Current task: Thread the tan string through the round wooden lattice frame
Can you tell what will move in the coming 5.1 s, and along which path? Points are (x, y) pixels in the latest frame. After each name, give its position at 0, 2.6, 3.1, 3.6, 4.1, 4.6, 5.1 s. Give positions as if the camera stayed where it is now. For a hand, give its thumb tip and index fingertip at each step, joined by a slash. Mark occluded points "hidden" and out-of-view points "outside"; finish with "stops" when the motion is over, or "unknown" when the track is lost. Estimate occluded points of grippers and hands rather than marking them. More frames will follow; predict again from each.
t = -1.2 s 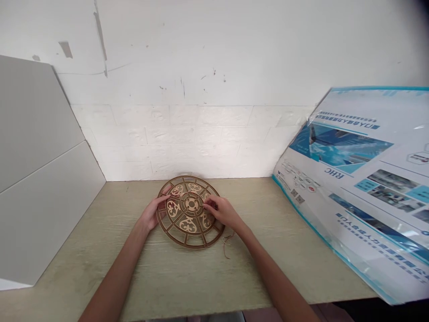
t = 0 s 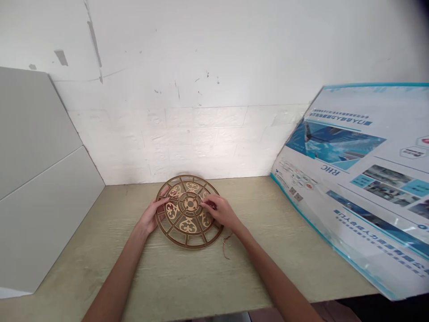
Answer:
round wooden lattice frame: (190, 205) (195, 207) (192, 211) (184, 199) (185, 196) stops
thin tan string: (225, 240) (235, 247) (233, 249) (217, 221) (213, 223) (214, 217) (208, 229)
right hand: (202, 202)/(205, 207) (219, 189)/(215, 187) (216, 188)/(211, 188) (216, 188)/(217, 188) (208, 195)/(206, 199) (211, 192)/(210, 195) (199, 199)/(197, 204)

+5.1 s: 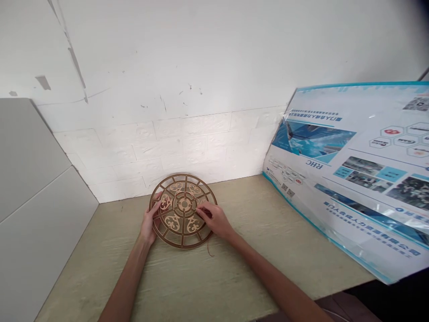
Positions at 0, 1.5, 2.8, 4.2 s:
right hand: (196, 209)/(195, 213) (197, 210)/(198, 215) (198, 210)/(198, 214) (204, 206)/(207, 207)

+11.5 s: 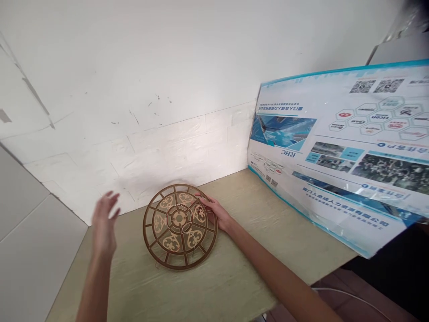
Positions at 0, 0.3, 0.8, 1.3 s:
thin tan string: (159, 262) (160, 265) (165, 267) (172, 254)
left hand: (113, 200)/(120, 195) (151, 213)/(159, 210) (155, 219)/(157, 215) (153, 218)/(155, 213)
right hand: (199, 200)/(195, 195) (200, 199)/(196, 195) (194, 205)/(197, 209) (182, 229)/(180, 223)

